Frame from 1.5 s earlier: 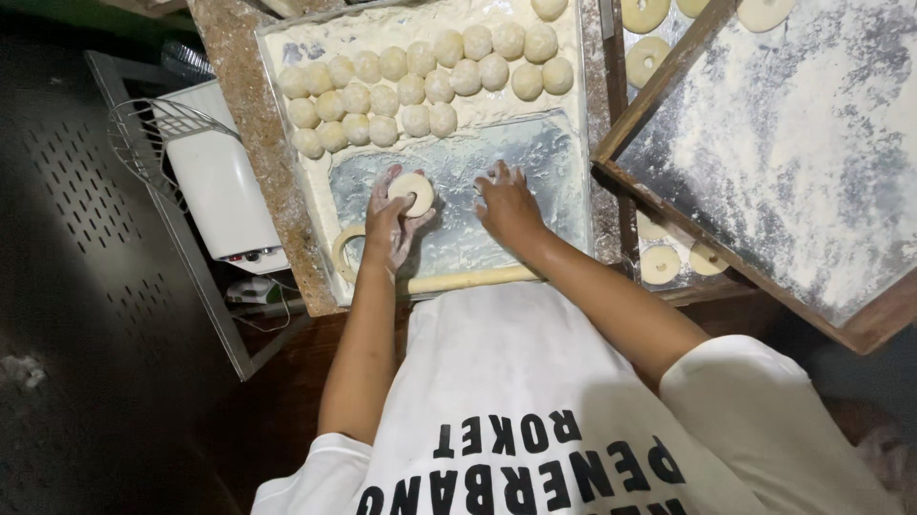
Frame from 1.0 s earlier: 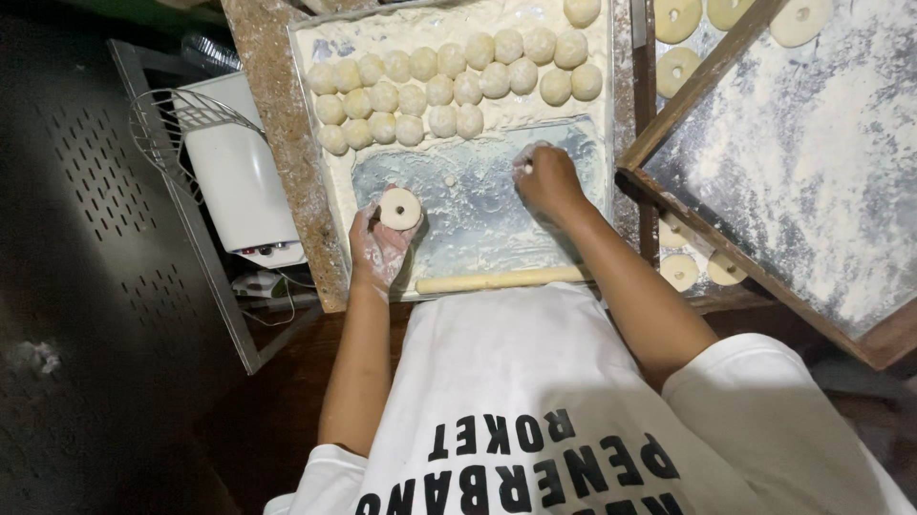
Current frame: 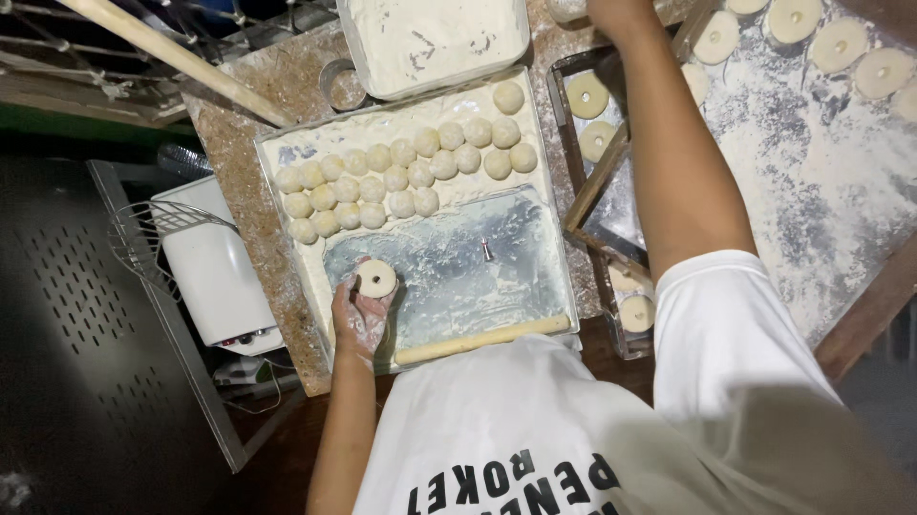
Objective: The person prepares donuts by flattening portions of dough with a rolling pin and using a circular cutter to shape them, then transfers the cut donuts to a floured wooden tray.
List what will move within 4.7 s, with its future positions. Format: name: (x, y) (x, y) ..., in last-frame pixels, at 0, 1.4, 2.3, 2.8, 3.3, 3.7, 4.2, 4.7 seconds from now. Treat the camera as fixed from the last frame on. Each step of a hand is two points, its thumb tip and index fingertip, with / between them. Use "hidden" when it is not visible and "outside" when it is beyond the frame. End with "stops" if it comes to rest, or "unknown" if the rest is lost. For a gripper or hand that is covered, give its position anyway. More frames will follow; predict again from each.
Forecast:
ring-shaped dough donut: (375, 279) (644, 155) (642, 140) (654, 144) stops
round dough portion: (289, 179) (289, 179) (289, 179) (288, 182) (266, 174) (429, 61) hidden hidden
round dough portion: (509, 97) (509, 97) (509, 97) (504, 101) (481, 95) (460, 64) (455, 9) (453, 18)
left hand: (348, 278)/(367, 262) (422, 275)/(423, 253) (397, 230)/(391, 212) (307, 203)/(298, 176) (267, 172)/(260, 159) (432, 81)/(437, 67) (406, 84)/(409, 57) (423, 97)/(411, 85)
right hand: (595, 12)/outside (653, 165)/(678, 149) (618, 136)/(631, 100) (502, 120)/(514, 86) (484, 114)/(482, 69) (453, 63)/(457, 62) (450, 26)/outside (455, 75)/(465, 57)

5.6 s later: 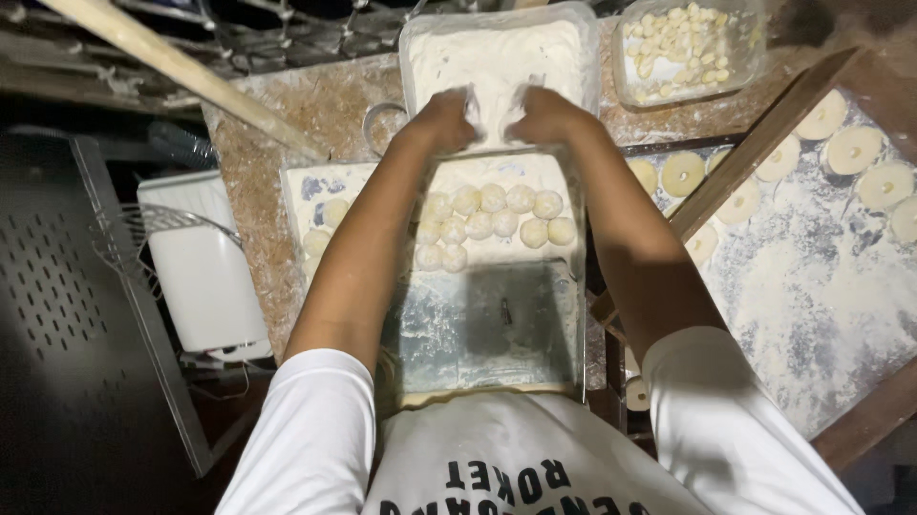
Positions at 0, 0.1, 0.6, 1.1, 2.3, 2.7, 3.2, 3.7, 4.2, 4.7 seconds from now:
small metal nozzle cutter: (506, 312) (506, 312) (506, 312) hidden hidden hidden hidden hidden (504, 270) (508, 252)
round dough portion: hidden (470, 110) (421, 329) stops
round dough portion: (522, 102) (522, 104) (464, 321) (461, 326) (461, 326) (461, 326) (461, 326) (461, 326) (461, 326) (492, 318)
round dough portion: (337, 213) (337, 213) (337, 213) (342, 214) (508, 113) (553, 108) (535, 118) (372, 325) (370, 331) (381, 328)
left hand: (482, 135)/(472, 103) (486, 121)/(460, 86) (434, 343)/(435, 322) (349, 235)/(345, 205) (509, 119)/(507, 103) (533, 124)/(547, 94) (533, 125)/(541, 112) (396, 343)/(388, 315) (385, 343)/(374, 315) (391, 345)/(384, 308)
right hand: (505, 136)/(521, 109) (509, 122)/(523, 92) (459, 350)/(460, 321) (377, 257)/(366, 223) (521, 315)/(526, 288) (520, 303)/(524, 277) (502, 329)/(503, 298) (488, 356)/(481, 320) (493, 285)/(502, 261) (490, 342)/(487, 317)

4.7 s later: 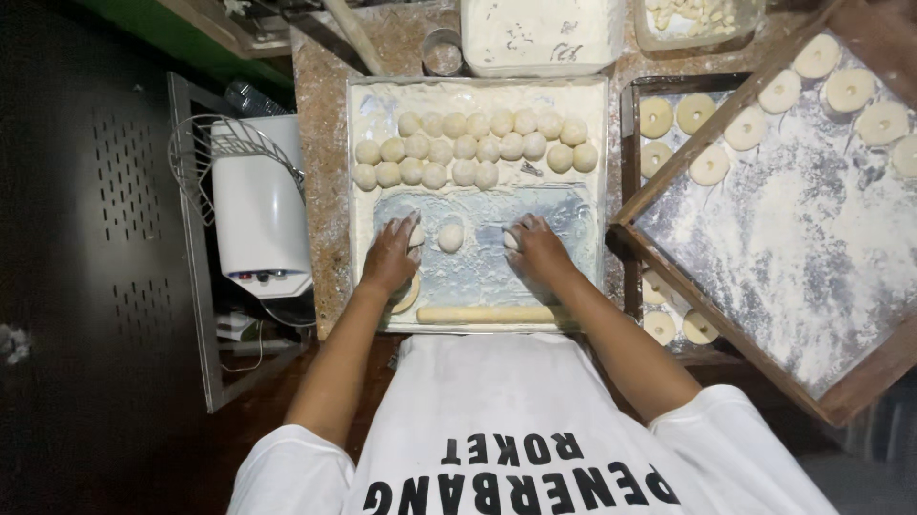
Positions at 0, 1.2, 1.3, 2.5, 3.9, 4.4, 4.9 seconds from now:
round dough portion: (450, 236) (463, 246) (463, 245) (472, 244) stops
round dough portion: (413, 233) (414, 238) (414, 238) (414, 238) (427, 240) stops
wooden rolling pin: (494, 313) (494, 313) (494, 313) (494, 313) (494, 313) (488, 311) (474, 245)
left hand: (419, 253)/(417, 216) (460, 258)/(476, 237) (461, 256)/(474, 236) (478, 259)/(485, 229) (439, 273)/(429, 223) (428, 293)/(412, 272) (420, 225)/(412, 226)
right hand: (511, 260)/(509, 236) (528, 265)/(520, 240) (525, 261)/(519, 239) (527, 261)/(524, 233) (518, 267)/(520, 227) (551, 328)/(555, 305) (526, 229)/(541, 238)

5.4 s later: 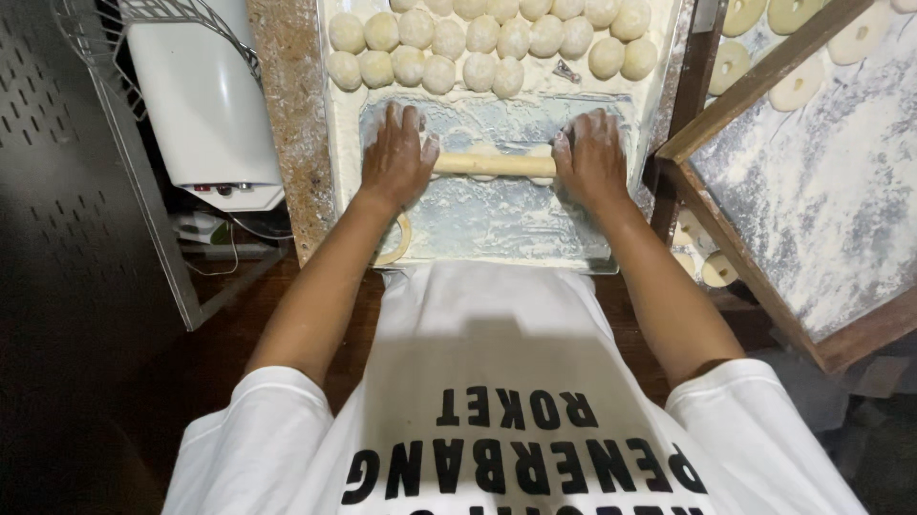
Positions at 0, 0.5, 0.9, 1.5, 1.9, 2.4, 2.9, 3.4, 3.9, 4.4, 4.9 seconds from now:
wooden rolling pin: (494, 166) (498, 139) (495, 173) (516, 142) (506, 174) (502, 286) (502, 286) (502, 286) (516, 280) (502, 221) (504, 187)
left hand: (436, 141)/(419, 131) (475, 118)/(439, 62) (479, 185)/(438, 125) (495, 109)/(448, 36) (482, 210)/(455, 143) (440, 174)/(440, 148) (419, 158)/(413, 139) (483, 194)/(499, 171) (462, 244)/(462, 222) (458, 194)/(460, 171) (484, 214)/(457, 146)
right hand: (559, 144)/(575, 135) (533, 119)/(581, 66) (539, 184)/(567, 135) (552, 110)/(593, 71) (544, 186)/(575, 148) (489, 182)/(481, 148) (495, 174)/(496, 141) (554, 186)/(554, 166) (566, 183)/(573, 159) (543, 183)/(551, 151) (527, 201)/(569, 154)

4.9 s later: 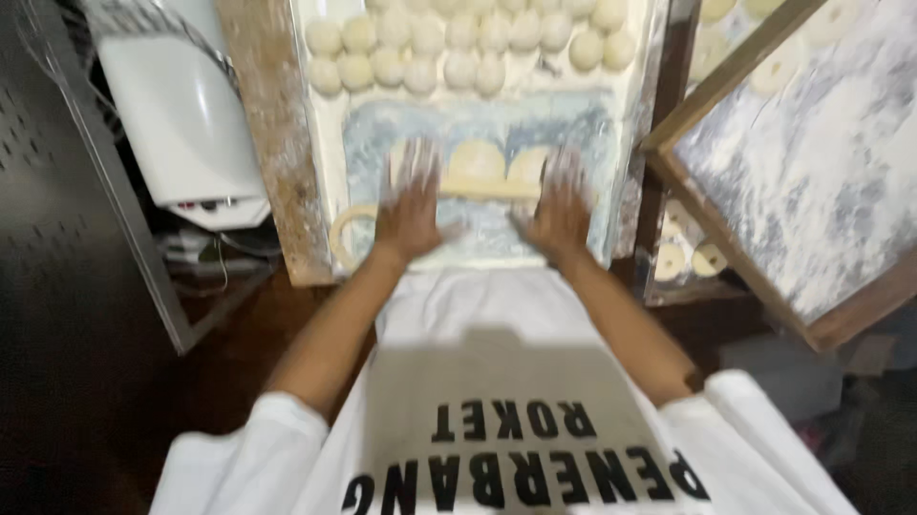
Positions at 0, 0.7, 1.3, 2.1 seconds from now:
wooden rolling pin: (487, 189) (491, 226) (472, 285) (471, 276)
cream circular cutter ring: (361, 237) (368, 241) (424, 170) (406, 175)
left hand: (471, 218)/(439, 152) (419, 239)/(376, 176) (448, 210)/(416, 143) (430, 204)/(381, 148)
right hand: (513, 202)/(552, 154) (499, 228)/(523, 178) (509, 257)/(523, 247) (546, 260)/(555, 253)

